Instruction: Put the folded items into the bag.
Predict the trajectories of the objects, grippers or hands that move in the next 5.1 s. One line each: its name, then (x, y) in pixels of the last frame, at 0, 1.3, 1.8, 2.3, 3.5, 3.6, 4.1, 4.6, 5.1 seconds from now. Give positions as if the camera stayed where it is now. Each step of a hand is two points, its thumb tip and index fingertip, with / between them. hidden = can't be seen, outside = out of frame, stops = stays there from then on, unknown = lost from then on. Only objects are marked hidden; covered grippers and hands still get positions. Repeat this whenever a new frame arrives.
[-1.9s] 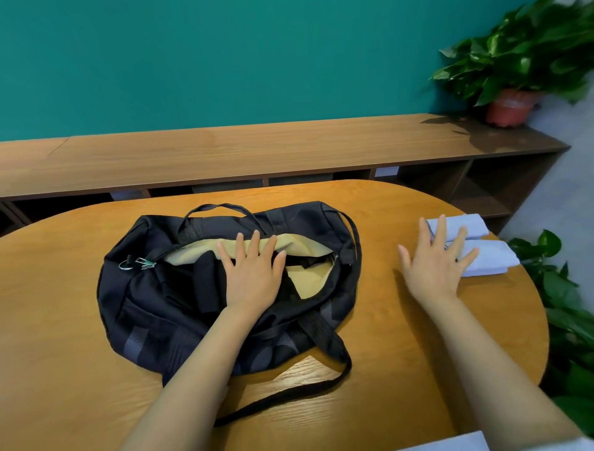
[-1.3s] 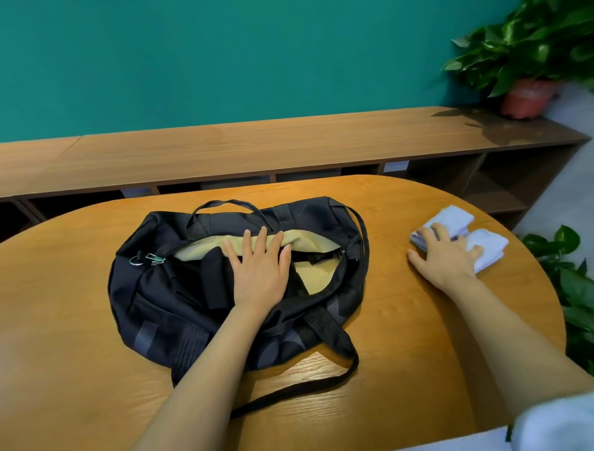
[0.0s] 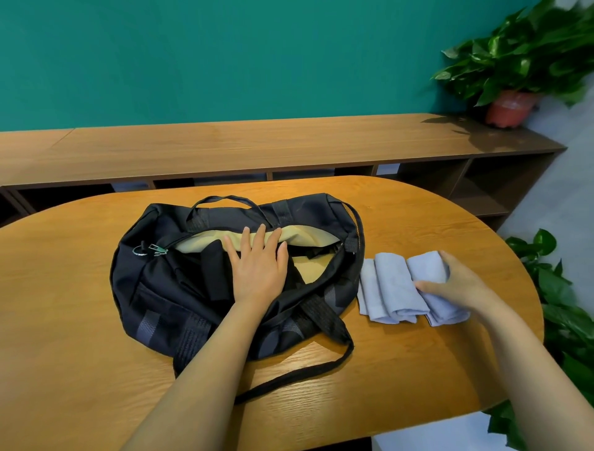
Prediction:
folded light blue cloth: (437, 288) (297, 236) (303, 252) (304, 263) (292, 277) (290, 275) (302, 284) (289, 272) (290, 268)
folded light blue cloth: (391, 288) (391, 288) (391, 288) (391, 288) (391, 288) (391, 288) (391, 288) (391, 288) (377, 289)
left hand: (282, 241)/(277, 227) (291, 268)/(279, 236) (281, 248)/(282, 220) (292, 251)/(294, 225) (300, 281)/(305, 277) (298, 279)/(302, 276) (312, 292)/(317, 273) (295, 277)/(295, 272) (295, 284)/(296, 235)
right hand: (412, 284)/(437, 250) (291, 253)/(297, 203) (299, 273)/(310, 235) (317, 281)/(316, 248) (311, 235)/(315, 239) (320, 207)/(323, 211) (320, 316)/(323, 299) (335, 299)/(332, 284) (366, 291)/(388, 261)

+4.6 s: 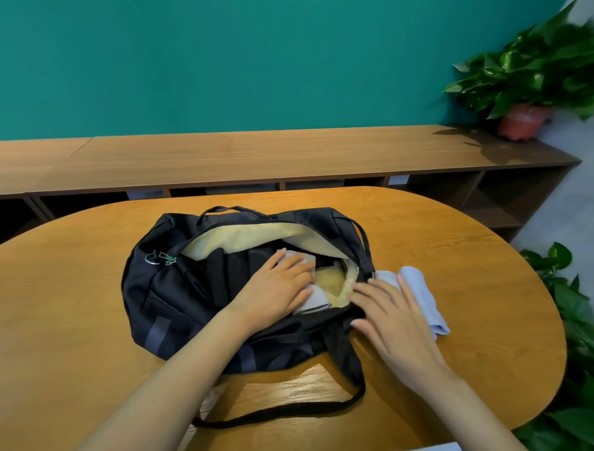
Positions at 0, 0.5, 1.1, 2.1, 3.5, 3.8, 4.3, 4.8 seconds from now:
folded light blue cloth: (306, 284) (307, 280) (305, 279) (299, 284) hidden hidden hidden (294, 268)
folded light blue cloth: (415, 299) (396, 303) (385, 295) (315, 262) (329, 265) (325, 273) (318, 263) (317, 265)
left hand: (312, 288)/(311, 283) (311, 295)/(312, 246) (312, 293)/(311, 258) (311, 295)/(315, 268) (332, 293)/(338, 263) (331, 276)/(339, 273) (318, 281)/(329, 260) (227, 318)/(234, 302)
right hand: (354, 312)/(349, 296) (383, 304)/(404, 274) (383, 287)/(396, 253) (317, 282)/(318, 234) (375, 288)/(371, 289) (364, 293)/(359, 292) (346, 215)/(351, 215) (328, 287)/(341, 285)

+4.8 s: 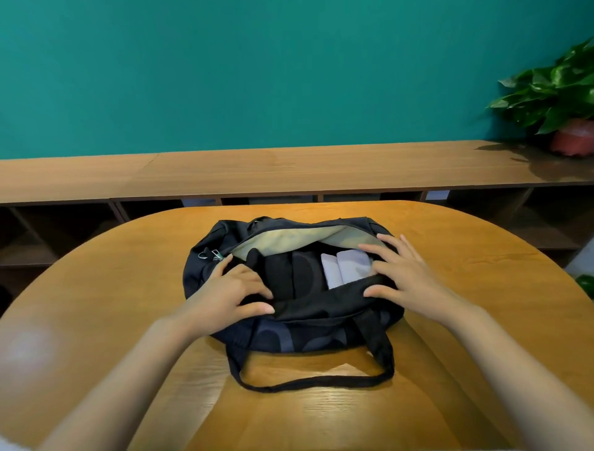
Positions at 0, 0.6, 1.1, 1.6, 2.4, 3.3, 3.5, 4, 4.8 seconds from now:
black duffel bag: (293, 285) (300, 286) (312, 285) (309, 283) (339, 257) (342, 281) stops
left hand: (273, 307)/(277, 296) (263, 274)/(250, 269) (256, 239)/(242, 235) (245, 230)/(249, 230) (248, 210)/(241, 209) (214, 238)/(216, 228) (220, 233)/(220, 221) (221, 222)/(214, 212) (219, 235)/(222, 231)
right hand: (361, 289)/(373, 289) (387, 266)/(396, 268) (373, 230)/(381, 220) (385, 248)/(379, 249) (419, 199)/(430, 197) (244, 228)/(242, 214) (223, 234)/(228, 213) (228, 221)/(228, 228) (352, 216)/(352, 222)

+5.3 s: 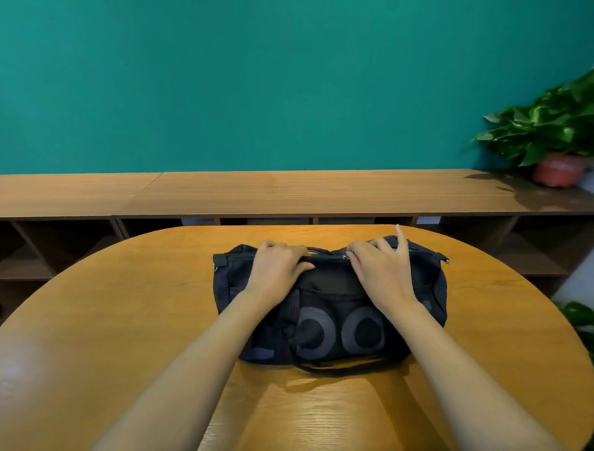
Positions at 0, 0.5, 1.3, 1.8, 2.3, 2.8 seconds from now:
black duffel bag: (329, 302) (319, 286) (308, 293) (307, 245) (309, 138) (307, 169)
left hand: (314, 258)/(309, 252) (289, 231)/(283, 229) (252, 250)/(246, 247) (267, 191)/(260, 195) (268, 105)/(267, 106) (287, 163)/(276, 148)
right hand: (355, 251)/(356, 255) (404, 229)/(404, 233) (350, 258)/(354, 247) (340, 198)/(348, 203) (345, 114)/(347, 113) (327, 173)/(334, 155)

